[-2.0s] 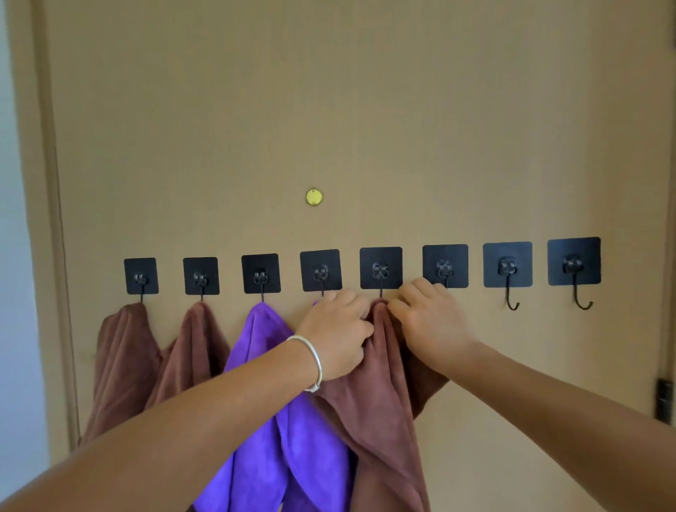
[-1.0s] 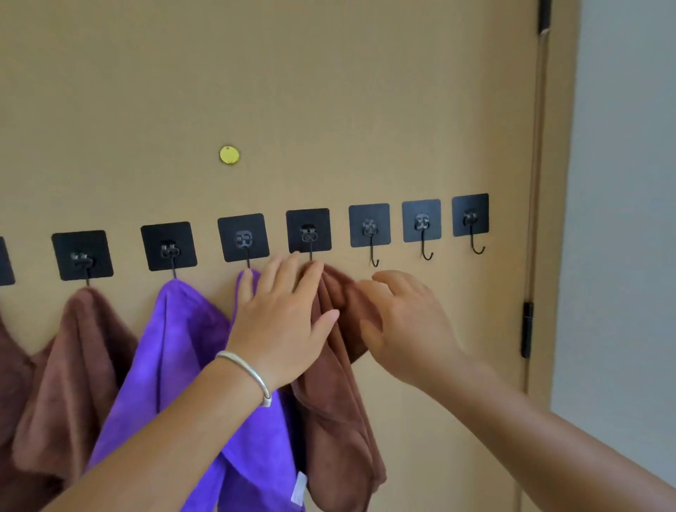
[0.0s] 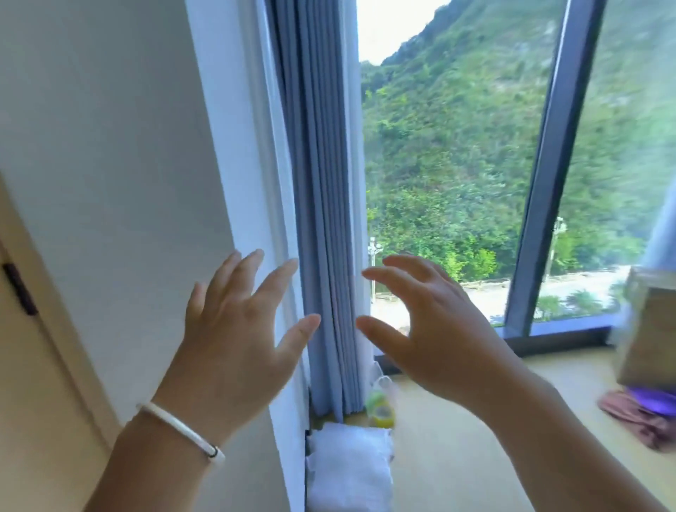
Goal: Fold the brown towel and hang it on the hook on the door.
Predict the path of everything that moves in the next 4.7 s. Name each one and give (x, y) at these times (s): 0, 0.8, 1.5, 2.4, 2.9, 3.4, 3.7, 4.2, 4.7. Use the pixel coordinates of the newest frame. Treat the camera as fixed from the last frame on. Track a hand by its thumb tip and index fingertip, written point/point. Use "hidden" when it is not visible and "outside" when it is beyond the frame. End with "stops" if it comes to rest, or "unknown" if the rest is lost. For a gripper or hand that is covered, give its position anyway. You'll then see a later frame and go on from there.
left hand: (316, 309)/(295, 250) outside outside outside unknown
right hand: (357, 316)/(358, 264) outside unknown

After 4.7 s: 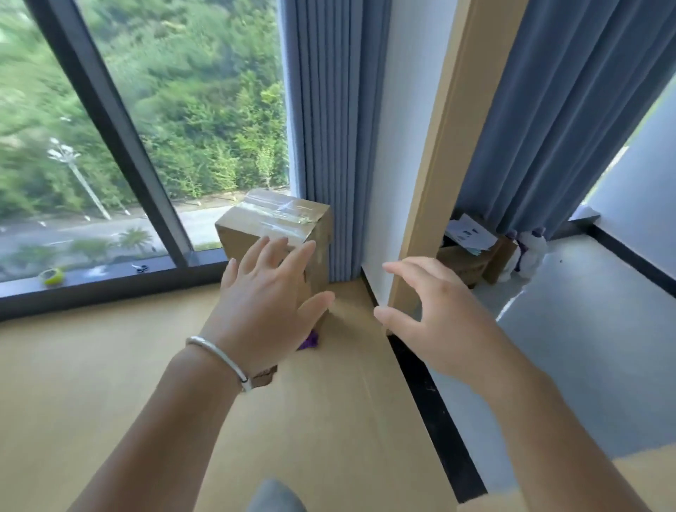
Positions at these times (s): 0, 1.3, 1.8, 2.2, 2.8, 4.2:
brown towel: (264, 376) (264, 376) (264, 376) (247, 374) (246, 368) (206, 387)
left hand: (331, 286)/(316, 233) (203, 290)/(195, 284) (248, 363)/(247, 360) (259, 378)/(259, 373) (256, 361)/(252, 359) (146, 392)/(147, 385)
right hand: (377, 302)/(380, 258) (229, 287)/(223, 284) (261, 353)/(257, 350) (272, 371)/(267, 366) (255, 357)/(248, 356) (216, 334)/(220, 332)

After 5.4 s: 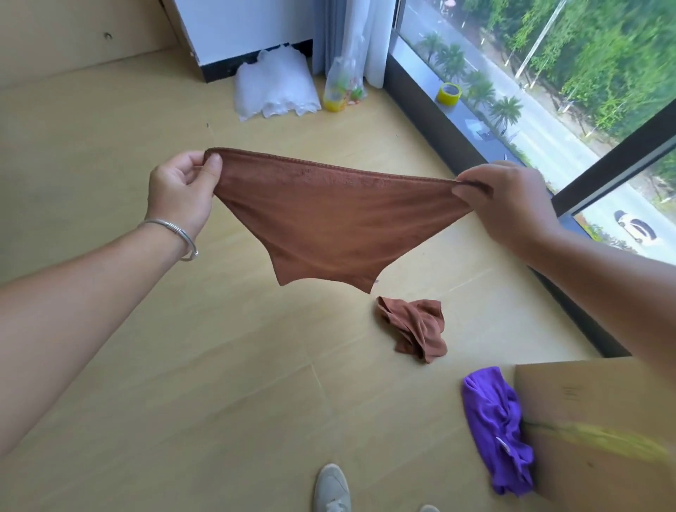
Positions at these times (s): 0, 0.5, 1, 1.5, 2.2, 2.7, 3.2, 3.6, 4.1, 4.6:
brown towel: (330, 220) (324, 355) (321, 411) (323, 387) (321, 363) (320, 363) (322, 359) (332, 359) (326, 390) hidden
left hand: (214, 156)/(219, 163) (224, 366)/(233, 369) (253, 426)/(258, 428) (270, 352)/(272, 354) (273, 318)/(269, 313) unknown
right hand: (460, 184)/(456, 181) (424, 369)/(419, 365) (396, 419)/(393, 417) (367, 344)/(368, 343) (354, 303)/(353, 299) (359, 400)/(354, 385) (367, 392)/(365, 389) (382, 365)/(384, 363) (448, 318)/(461, 321) unknown

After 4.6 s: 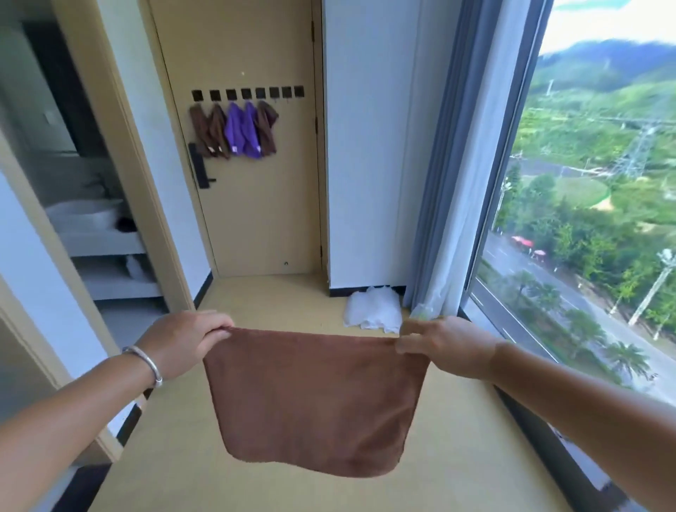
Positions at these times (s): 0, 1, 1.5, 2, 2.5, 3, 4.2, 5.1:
brown towel: (317, 399) (221, 234) (244, 192) (257, 170) (247, 153) (253, 149) (273, 124) (275, 123)
left hand: (227, 331)/(231, 337) (159, 171)/(161, 178) (187, 154)/(191, 152) (210, 141)/(223, 144) (208, 130)/(227, 130) (225, 126)/(237, 128) (258, 106)/(269, 100) (268, 107)/(271, 106)
right hand: (429, 341)/(394, 346) (301, 173)/(303, 175) (296, 150)/(297, 155) (294, 140)/(291, 144) (278, 128)/(276, 131) (277, 126)/(269, 126) (288, 103)/(280, 100) (283, 104)/(282, 103)

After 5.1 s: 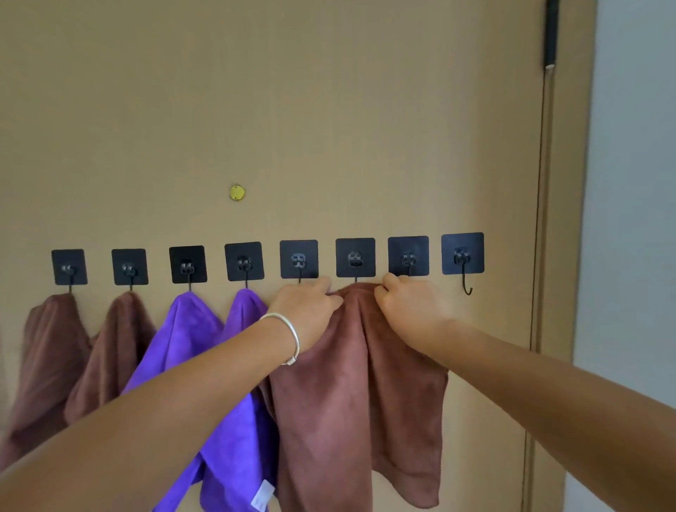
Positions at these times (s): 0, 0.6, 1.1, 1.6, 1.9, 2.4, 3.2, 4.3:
brown towel: (354, 396) (375, 409) (359, 407) (360, 329) (360, 329) hidden hidden hidden
left hand: (325, 308)/(336, 300) (352, 351)/(356, 333) (334, 342)/(336, 324) (413, 401)/(411, 344) outside/(511, 444) unknown
right hand: (394, 297)/(384, 290) (382, 333)/(380, 333) (383, 352)/(382, 344) (441, 408)/(456, 361) outside unknown

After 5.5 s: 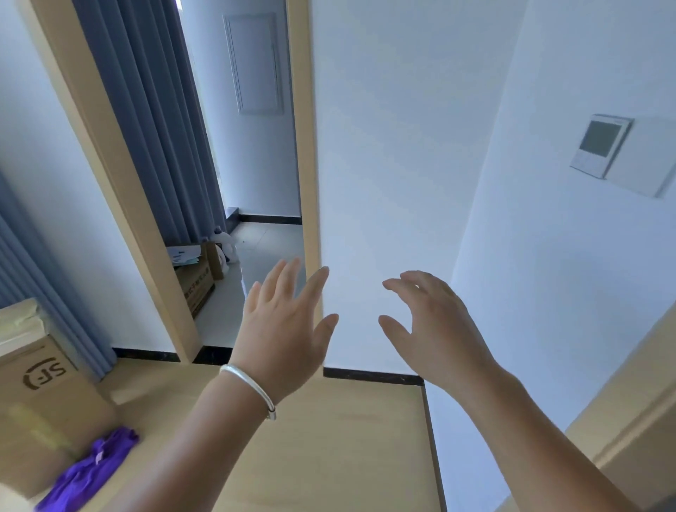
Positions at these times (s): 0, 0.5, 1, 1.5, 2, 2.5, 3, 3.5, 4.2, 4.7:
left hand: (334, 310)/(322, 261) (216, 213)/(206, 189) (69, 231)/(43, 215) outside outside outside outside outside outside outside
right hand: (384, 314)/(384, 281) (250, 217)/(249, 199) (107, 227)/(97, 215) outside outside outside outside outside outside outside

